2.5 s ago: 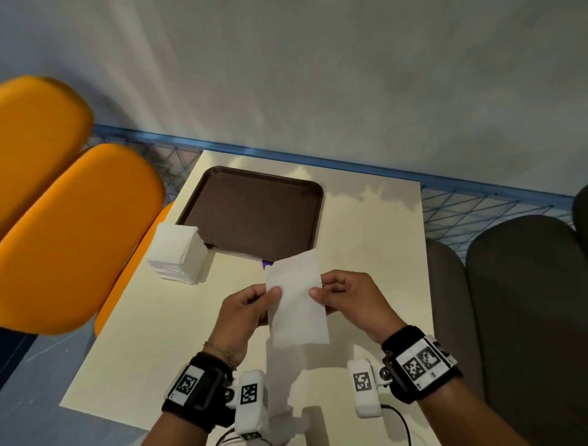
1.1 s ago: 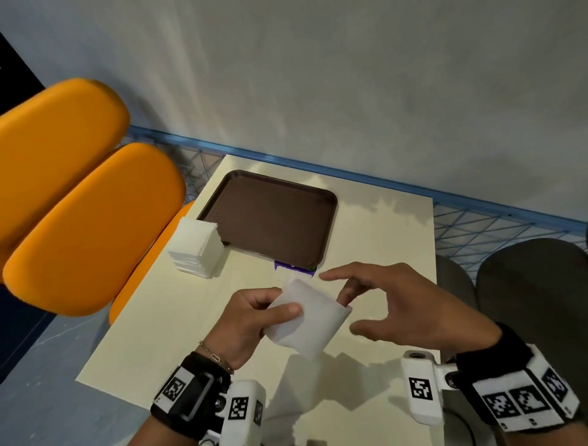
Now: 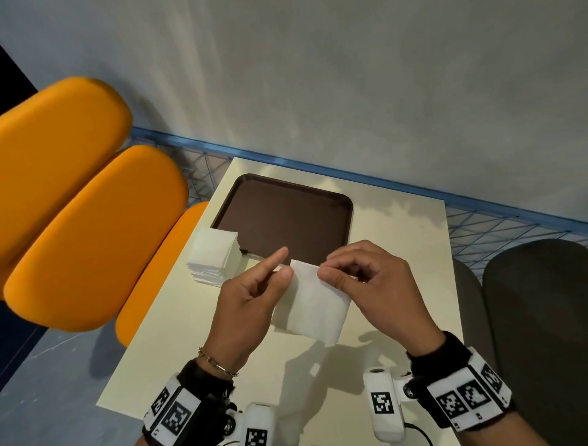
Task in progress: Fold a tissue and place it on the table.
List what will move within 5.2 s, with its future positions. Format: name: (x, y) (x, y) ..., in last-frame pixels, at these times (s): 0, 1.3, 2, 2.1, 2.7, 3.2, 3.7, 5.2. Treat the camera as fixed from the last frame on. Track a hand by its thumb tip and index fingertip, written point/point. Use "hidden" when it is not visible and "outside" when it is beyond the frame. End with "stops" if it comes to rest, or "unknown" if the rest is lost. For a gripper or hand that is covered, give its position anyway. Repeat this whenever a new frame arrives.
single white tissue: (312, 303) (289, 302) (291, 306) (292, 308) (268, 299) (212, 300) (190, 304) (216, 245)
left hand: (285, 273)/(284, 246) (268, 269)/(258, 235) (274, 278)/(259, 241) (272, 276)/(258, 239) (245, 264)/(233, 234) (192, 270)/(179, 249) (178, 272)/(173, 251) (203, 245)/(187, 243)
right hand: (324, 272)/(326, 271) (298, 275)/(298, 272) (294, 280)/(295, 275) (292, 282)/(295, 269) (290, 275)/(289, 275) (228, 320)/(228, 315) (199, 315)/(206, 295) (226, 249)/(237, 249)

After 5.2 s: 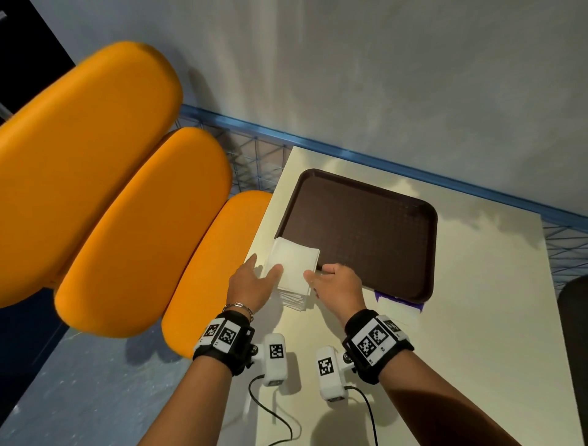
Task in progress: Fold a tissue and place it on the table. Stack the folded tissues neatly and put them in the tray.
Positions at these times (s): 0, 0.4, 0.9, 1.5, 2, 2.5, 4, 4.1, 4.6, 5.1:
stack of folded white tissues: (293, 274) (293, 274) (301, 277) (302, 286) (295, 290) (287, 299) (398, 269) stops
left hand: (281, 264)/(256, 255) (285, 257)/(259, 259) (296, 268)/(292, 286) (292, 285)/(286, 287) (288, 292)/(278, 284) (294, 307)/(283, 276) (399, 277)/(386, 265) (396, 275)/(384, 266) (397, 292)/(377, 241) (407, 296)/(383, 241)
right hand: (310, 271)/(318, 269) (302, 271)/(307, 276) (305, 273)/(300, 283) (306, 292)/(313, 291) (303, 300)/(316, 287) (303, 307)/(303, 289) (408, 274)/(422, 260) (409, 267)/(424, 241) (400, 257)/(402, 248) (400, 266)/(406, 247)

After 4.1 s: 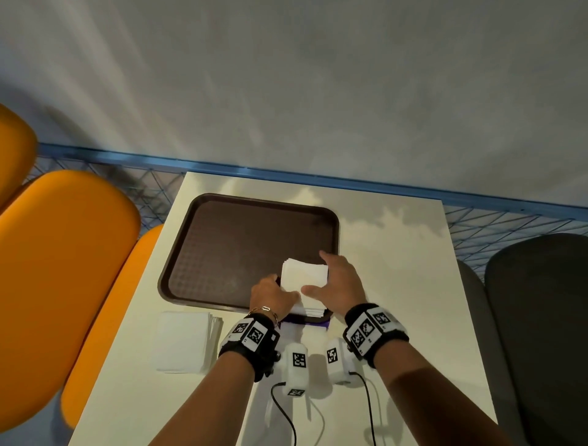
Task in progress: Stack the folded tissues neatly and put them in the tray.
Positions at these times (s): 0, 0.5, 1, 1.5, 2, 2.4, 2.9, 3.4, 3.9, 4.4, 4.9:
stack of folded white tissues: (187, 342) (187, 342) (187, 342) (187, 342) (195, 336) (184, 348) (176, 355) (215, 319) (253, 279) stops
left hand: (297, 295)/(286, 286) (299, 313)/(272, 262) (306, 317)/(277, 261) (176, 328)/(131, 323) (186, 339)/(170, 334) (181, 351)/(176, 346) (172, 359)/(166, 344) (204, 317)/(210, 314) (242, 277)/(242, 270) (240, 280)/(240, 276) (238, 287)/(236, 271)
right hand: (304, 285)/(321, 252) (296, 275)/(303, 263) (298, 285)/(308, 260) (209, 345)/(235, 318) (185, 345)/(208, 343) (172, 357)/(202, 342) (164, 372)/(198, 335) (214, 314)/(227, 309) (266, 280)/(274, 279) (269, 278)/(276, 276) (276, 285)/(277, 279)

